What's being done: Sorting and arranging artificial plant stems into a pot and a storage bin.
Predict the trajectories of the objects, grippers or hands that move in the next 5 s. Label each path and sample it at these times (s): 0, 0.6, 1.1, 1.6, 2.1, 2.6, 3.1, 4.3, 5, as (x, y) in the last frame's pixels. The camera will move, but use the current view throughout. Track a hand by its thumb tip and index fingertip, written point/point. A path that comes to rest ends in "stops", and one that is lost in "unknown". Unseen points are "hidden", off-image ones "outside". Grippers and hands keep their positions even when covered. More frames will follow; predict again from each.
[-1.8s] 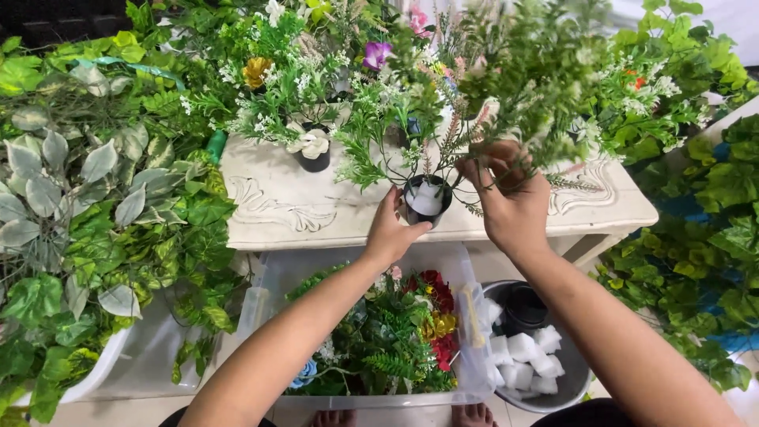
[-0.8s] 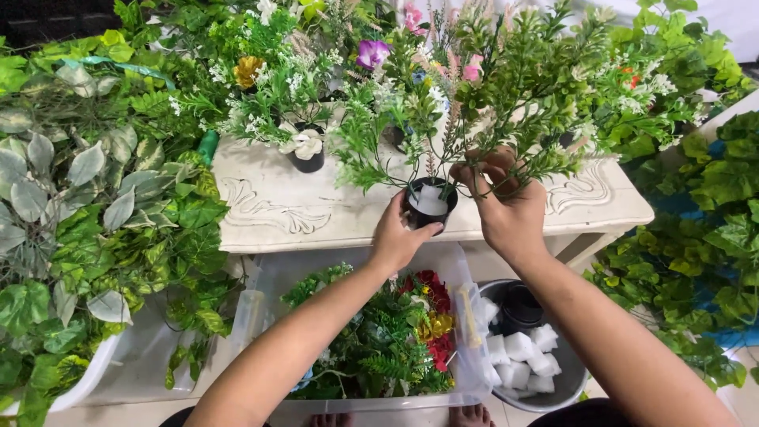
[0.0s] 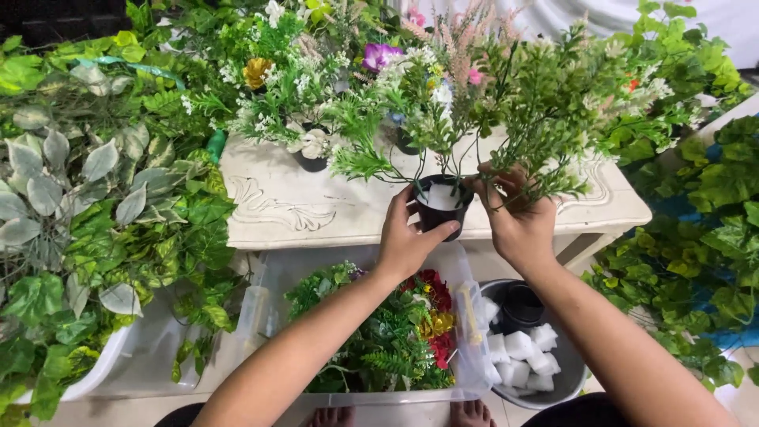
bushy green artificial stem bunch with pale tips: (546, 116) (552, 123) (541, 121) (542, 123) (554, 129) (573, 117) (566, 110) (565, 119) (589, 126)
left hand: (457, 225)/(418, 186) (461, 227)/(419, 190) (464, 229)/(422, 187) (468, 225)/(422, 184) (467, 224)/(427, 181) (464, 219)/(435, 178) (465, 218)/(441, 179) (470, 221)/(434, 183) (476, 220)/(429, 182)
right hand: (476, 185)/(483, 171) (468, 193)/(473, 186) (466, 194)/(471, 183) (468, 195)/(472, 184) (471, 199)/(476, 189) (471, 191)/(474, 183) (464, 187)/(473, 175) (476, 192)/(488, 173) (480, 196)/(499, 186)

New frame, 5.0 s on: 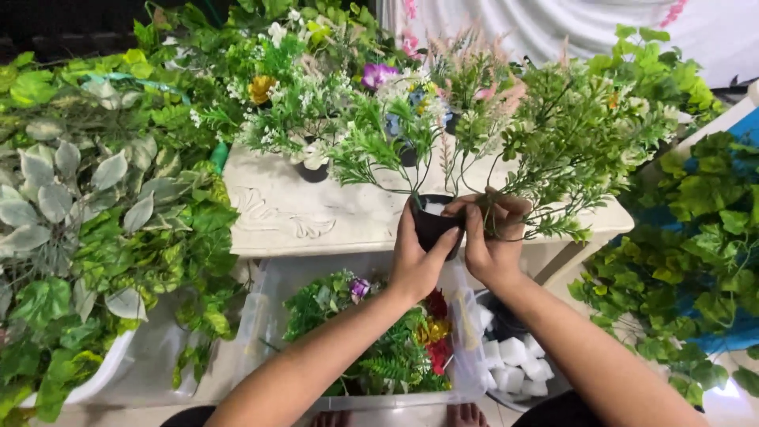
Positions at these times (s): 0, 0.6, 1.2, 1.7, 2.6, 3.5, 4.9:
bushy green artificial stem bunch with pale tips: (572, 145) (574, 148) (560, 153) (553, 154) (552, 157) (528, 146) (538, 140)
left hand: (468, 232)/(423, 195) (463, 233)/(432, 196) (466, 233)/(443, 204) (467, 232)/(451, 210) (468, 233)/(450, 198) (464, 225)/(447, 198) (463, 215)/(446, 193)
right hand: (472, 209)/(489, 200) (462, 219)/(487, 195) (463, 224)/(486, 208) (456, 219)/(451, 224) (457, 216)/(448, 224) (446, 209)/(449, 211) (457, 209)/(468, 203)

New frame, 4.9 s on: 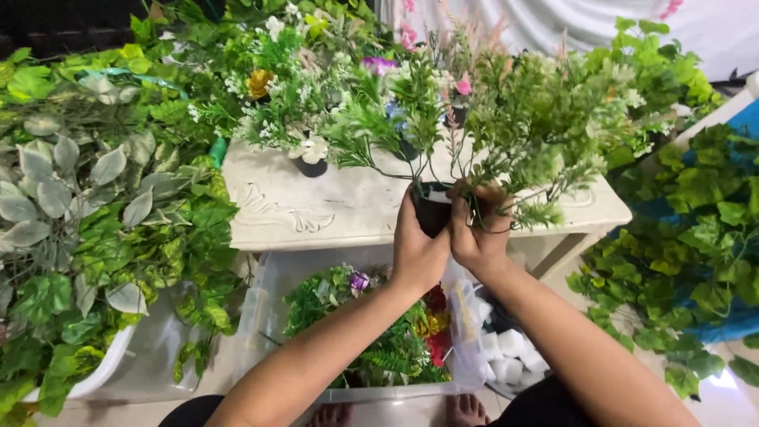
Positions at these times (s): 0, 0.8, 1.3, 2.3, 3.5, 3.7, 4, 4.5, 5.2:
bushy green artificial stem bunch with pale tips: (536, 133) (503, 122) (504, 129) (508, 145) (494, 162) (494, 157) (506, 147) (489, 151) (488, 156)
left hand: (462, 208)/(445, 186) (452, 209)/(440, 187) (453, 208)/(440, 188) (452, 218)/(436, 189) (461, 229)/(441, 193) (458, 222)/(434, 183) (472, 211)/(431, 163) (465, 222)/(438, 179) (463, 223)/(441, 185)
right hand: (456, 201)/(467, 196) (451, 198)/(450, 188) (451, 202)/(445, 198) (455, 219)/(456, 205) (494, 298)/(512, 286) (496, 306)/(516, 294) (454, 229)/(478, 204) (452, 228)/(484, 202) (452, 231)/(445, 214)

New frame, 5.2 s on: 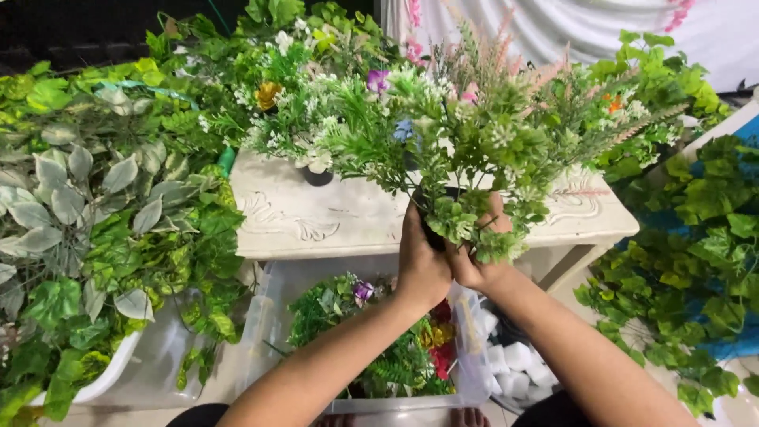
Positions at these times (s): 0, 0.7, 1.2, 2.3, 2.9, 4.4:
bushy green artificial stem bunch with pale tips: (489, 164) (505, 147) (507, 168) (455, 183) (423, 182) (369, 160)
left hand: (465, 230)/(442, 192) (449, 227)/(441, 198) (448, 230)/(443, 199) (423, 229)/(419, 222) (438, 216)/(432, 212) (449, 224)/(410, 197)
right hand: (453, 238)/(446, 221) (459, 226)/(455, 224) (450, 218)/(450, 222) (453, 239)/(462, 219) (468, 217)/(480, 184) (427, 236)/(450, 205)

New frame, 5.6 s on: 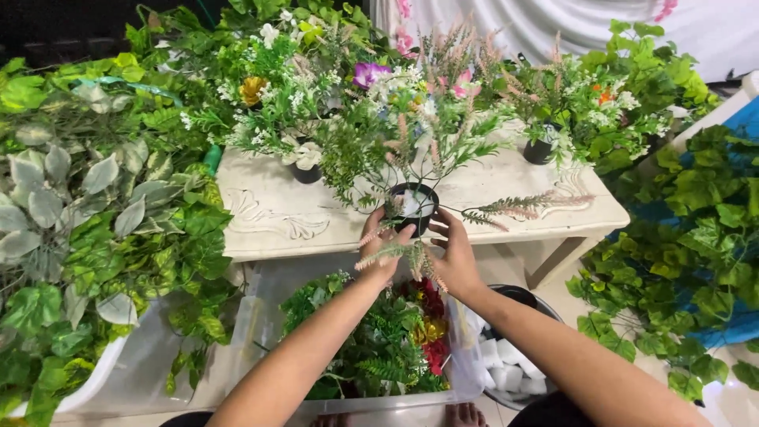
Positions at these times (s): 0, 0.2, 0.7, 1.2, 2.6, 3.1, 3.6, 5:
left hand: (416, 223)/(384, 209) (428, 223)/(390, 209) (421, 231)/(379, 220) (425, 236)/(388, 226) (408, 251)/(384, 236) (398, 267)/(374, 242) (385, 285)/(371, 270) (383, 312)/(385, 293)
right hand: (422, 246)/(442, 208) (417, 247)/(440, 213) (416, 253)/(436, 218) (415, 241)/(438, 206) (413, 253)/(422, 229) (408, 275)/(411, 250) (394, 297)/(396, 279) (389, 341)/(388, 318)

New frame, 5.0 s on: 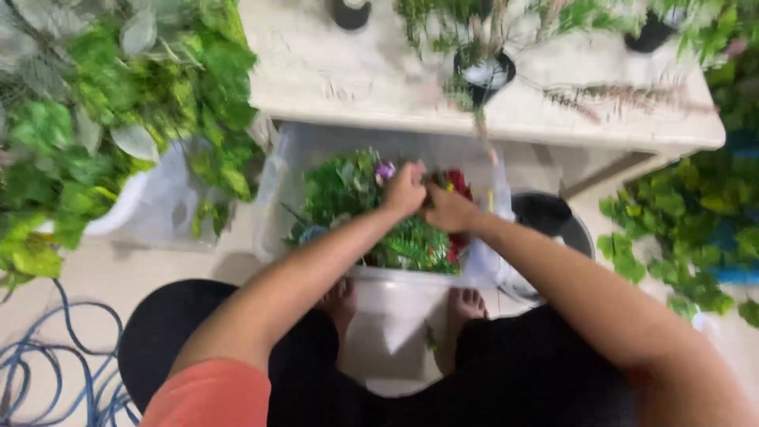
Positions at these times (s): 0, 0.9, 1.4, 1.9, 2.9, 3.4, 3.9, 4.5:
green artificial fern sprig: (415, 246) (415, 246) (415, 246) (402, 236) (430, 186) (445, 155) (439, 190) (430, 216)
leafy green artificial sprigs with small white flowers: (342, 184) (342, 184) (343, 168) (319, 173) (331, 181) (320, 175) (330, 162) (333, 159)
left hand: (419, 191)/(425, 173) (416, 189)/(418, 176) (390, 195)/(389, 189) (350, 186)/(347, 184) (379, 225)/(376, 221) (354, 204)/(351, 206) (366, 191)/(367, 191) (390, 191)/(383, 198)
right hand: (424, 220)/(425, 198) (424, 220)/(422, 201) (429, 219)/(426, 202) (422, 233)/(433, 223) (460, 179)/(471, 175) (485, 158)/(490, 164) (472, 204)/(478, 208) (457, 190)/(454, 183)

